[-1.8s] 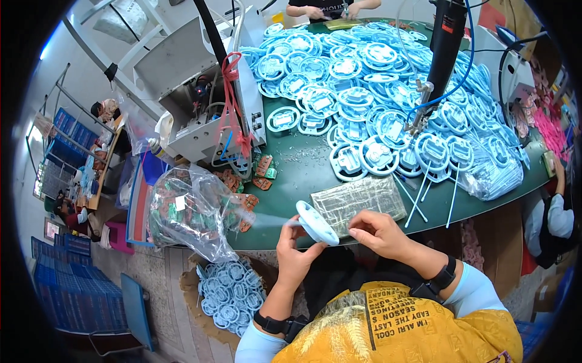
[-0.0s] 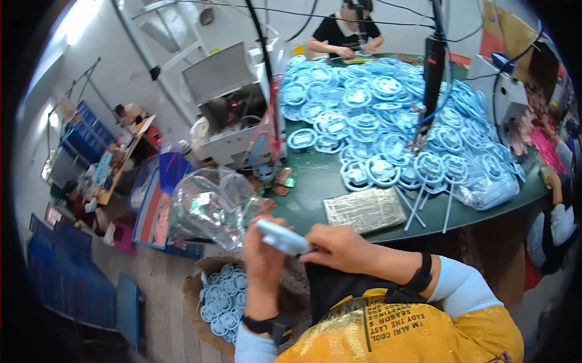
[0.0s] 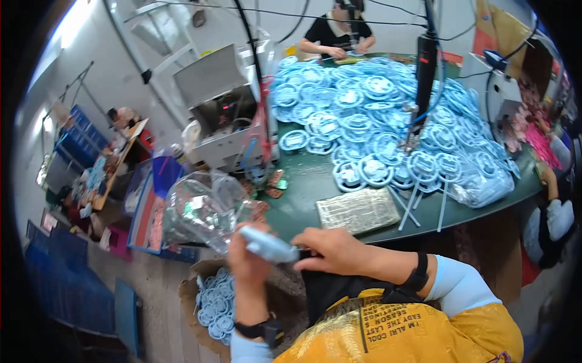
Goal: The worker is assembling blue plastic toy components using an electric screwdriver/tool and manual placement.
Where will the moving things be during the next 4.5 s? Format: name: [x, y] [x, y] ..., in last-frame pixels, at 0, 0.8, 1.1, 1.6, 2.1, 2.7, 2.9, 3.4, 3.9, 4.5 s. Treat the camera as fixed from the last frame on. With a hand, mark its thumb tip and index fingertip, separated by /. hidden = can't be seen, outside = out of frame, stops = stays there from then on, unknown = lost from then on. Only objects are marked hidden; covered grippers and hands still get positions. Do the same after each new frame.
light blue toy disc with stick: [375, 170] [370, 165] [363, 190] [352, 199] [326, 211] [322, 211] [326, 214] [341, 232] [339, 234] [338, 217]
left hand: [239, 233]/[250, 227] [319, 239]/[318, 232] [345, 214]/[338, 191] [340, 210]/[337, 188] [308, 210]/[311, 206] [309, 214]/[320, 211] [310, 213]/[319, 209] [325, 235]/[330, 225] [343, 243]/[334, 228] [342, 239]/[327, 199]
right hand: [299, 264]/[303, 246] [381, 174]/[383, 165] [385, 202]/[382, 188] [370, 210]/[367, 194] [380, 206]/[384, 190] [340, 234]/[349, 222] [344, 234]/[353, 222] [359, 244]/[366, 236] [352, 246]/[363, 238] [343, 235]/[356, 231]

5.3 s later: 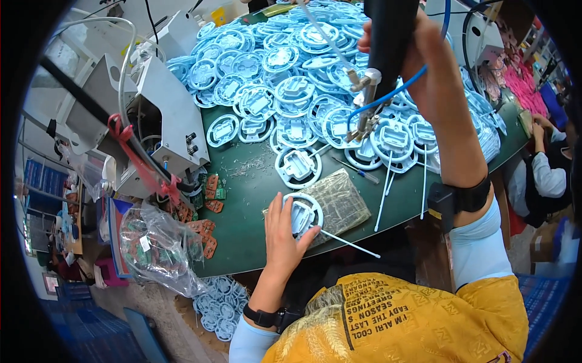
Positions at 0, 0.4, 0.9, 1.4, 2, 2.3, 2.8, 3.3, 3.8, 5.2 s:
light blue toy disc with stick: [301, 215] [308, 214] [306, 219] [306, 219] [306, 219] [308, 217] [308, 216] [314, 224] [314, 224] [273, 229]
black electric screwdriver: [389, 44] [354, 54] [329, 42] [303, 32] [383, 54] [336, 80] [322, 93] [303, 69] [272, 66] [433, 43]
left hand: [313, 228]/[289, 199] [322, 226]/[293, 198] [287, 208]/[249, 183] [324, 31]/outside [287, 228]/[282, 220] [319, 235]/[305, 206] [319, 234]/[306, 206] [233, 209]/[202, 183] [265, 34]/outside [274, 244]/[258, 230]
right hand: [437, 32]/[373, 15] [382, 105]/[316, 47] [294, 132]/[297, 71] [263, 138]/[278, 66] [290, 74]/[324, 6] [287, 131]/[307, 85] [280, 144]/[299, 92] [273, 146]/[284, 78] [256, 152]/[271, 89] [384, 57]/[379, 12]

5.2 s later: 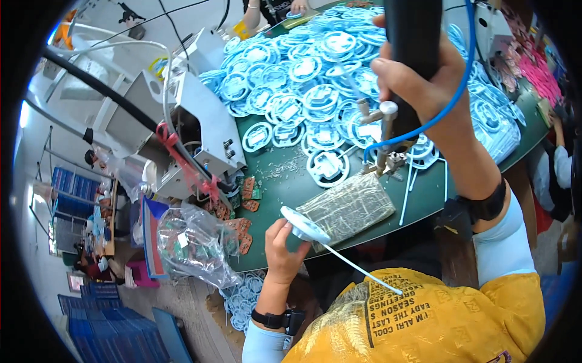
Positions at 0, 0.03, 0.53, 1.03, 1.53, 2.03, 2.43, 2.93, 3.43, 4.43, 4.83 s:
light blue toy disc with stick: [306, 225] [306, 225] [312, 226] [328, 227] [326, 242] [243, 339] hidden hidden hidden hidden hidden
light blue toy disc with stick: [327, 167] [327, 167] [327, 167] [327, 167] [327, 167] [329, 167] [284, 164] [336, 233] [332, 235] [331, 207] [331, 207]
black electric screwdriver: [414, 45] [415, 43] [384, 38] [382, 31] [382, 31] [382, 31] [382, 31] [382, 31] [382, 31] [342, 68] [354, 56]
left hand: [306, 239]/[291, 223] [306, 239]/[291, 225] [307, 238]/[299, 229] [317, 248]/[296, 236] [320, 246]/[313, 237] [229, 332]/[229, 332] [213, 323]/[209, 322] [336, 259]/[323, 234] [317, 236]/[316, 224] [335, 104]/[261, 24] [272, 75]/[233, 24]
right hand: [378, 63]/[372, 25] [382, 63]/[376, 26] [387, 84]/[423, 30] [343, 242]/[339, 226] [341, 247]/[339, 234] [357, 160]/[353, 157] [318, 169]/[325, 166] [370, 218]/[374, 219] [441, 79]/[449, 47] [305, 126]/[307, 86] [313, 111]/[322, 56]

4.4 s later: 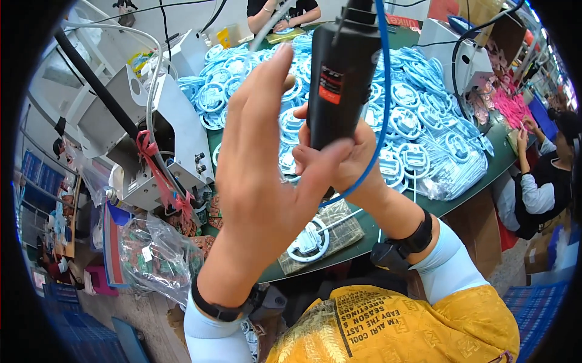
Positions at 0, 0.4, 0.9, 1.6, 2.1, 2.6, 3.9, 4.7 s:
light blue toy disc with stick: [307, 240] [307, 240] [307, 240] [310, 232] [307, 237] [335, 228] [301, 246] [270, 253]
black electric screwdriver: [336, 100] [347, 89] [371, 96] [321, 114] [291, 108] [270, 112] [262, 120] [392, 88]
left hand: [332, 138]/[284, 48] [288, 106]/[260, 41] [281, 244]/[272, 232] [311, 253]/[298, 225] [310, 251]/[298, 223] [260, 166]/[217, 109] [301, 255]/[295, 227] [273, 261]/[259, 257]
right hand: [294, 154]/[298, 112] [306, 141]/[320, 85] [313, 123]/[317, 70] [286, 158]/[299, 119] [280, 160]/[296, 119] [263, 169]/[277, 118] [260, 176]/[275, 135] [369, 100]/[373, 68]

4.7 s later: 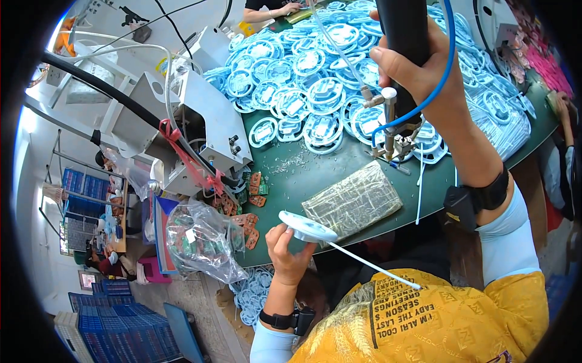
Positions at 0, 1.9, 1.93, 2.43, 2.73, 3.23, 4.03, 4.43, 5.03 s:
light blue toy disc with stick: [307, 228] [332, 212] [332, 212] [331, 211] [331, 211] [332, 211] [331, 203] [330, 210] [331, 216]
black electric screwdriver: [406, 41] [360, 75] [358, 75] [339, 84] [336, 84] [332, 89] [311, 74] [317, 42] [362, 27]
left hand: [311, 236]/[292, 231] [360, 222]/[358, 207] [360, 222]/[358, 207] [360, 221]/[358, 206] [361, 221]/[358, 206] [360, 221]/[359, 206] [355, 221]/[358, 204] [344, 218]/[339, 211] [340, 234]/[327, 202]
right hand: [375, 53]/[373, 20] [312, 128]/[312, 83] [311, 128]/[311, 83] [295, 136]/[297, 91] [293, 136]/[295, 89] [291, 143]/[296, 100] [294, 136]/[303, 91] [301, 100]/[319, 55] [432, 114]/[441, 96]

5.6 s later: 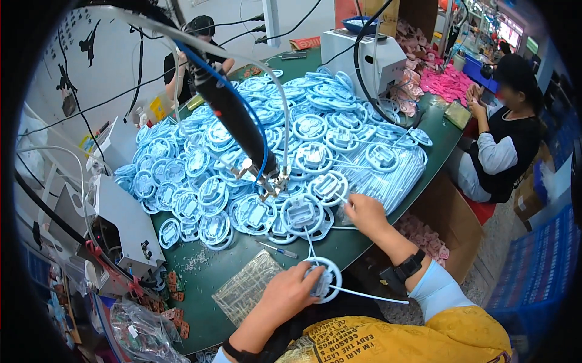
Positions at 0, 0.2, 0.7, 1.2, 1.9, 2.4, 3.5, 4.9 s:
light blue toy disc with stick: [318, 280] [328, 239] [320, 191] stops
light blue toy disc with stick: [327, 188] [357, 173] [339, 253] [324, 270] [274, 334] [255, 331] [201, 312] [254, 292]
black electric screwdriver: [235, 118] [235, 118] [235, 118] [235, 118] [235, 118] [235, 118] [227, 135] [226, 179]
left hand: [315, 297]/[320, 267] [327, 257]/[332, 225] [325, 249]/[322, 228] [318, 304]/[312, 285] [262, 348]/[254, 341] [236, 327]/[234, 320] [177, 199]/[112, 150] [262, 305]/[236, 287]
right hand: [344, 208]/[354, 206] [375, 183]/[380, 181] [374, 243]/[374, 236] [357, 272]/[358, 267] [306, 327]/[305, 323] [290, 209]/[286, 186] [185, 254]/[176, 210] [173, 252]/[168, 217]

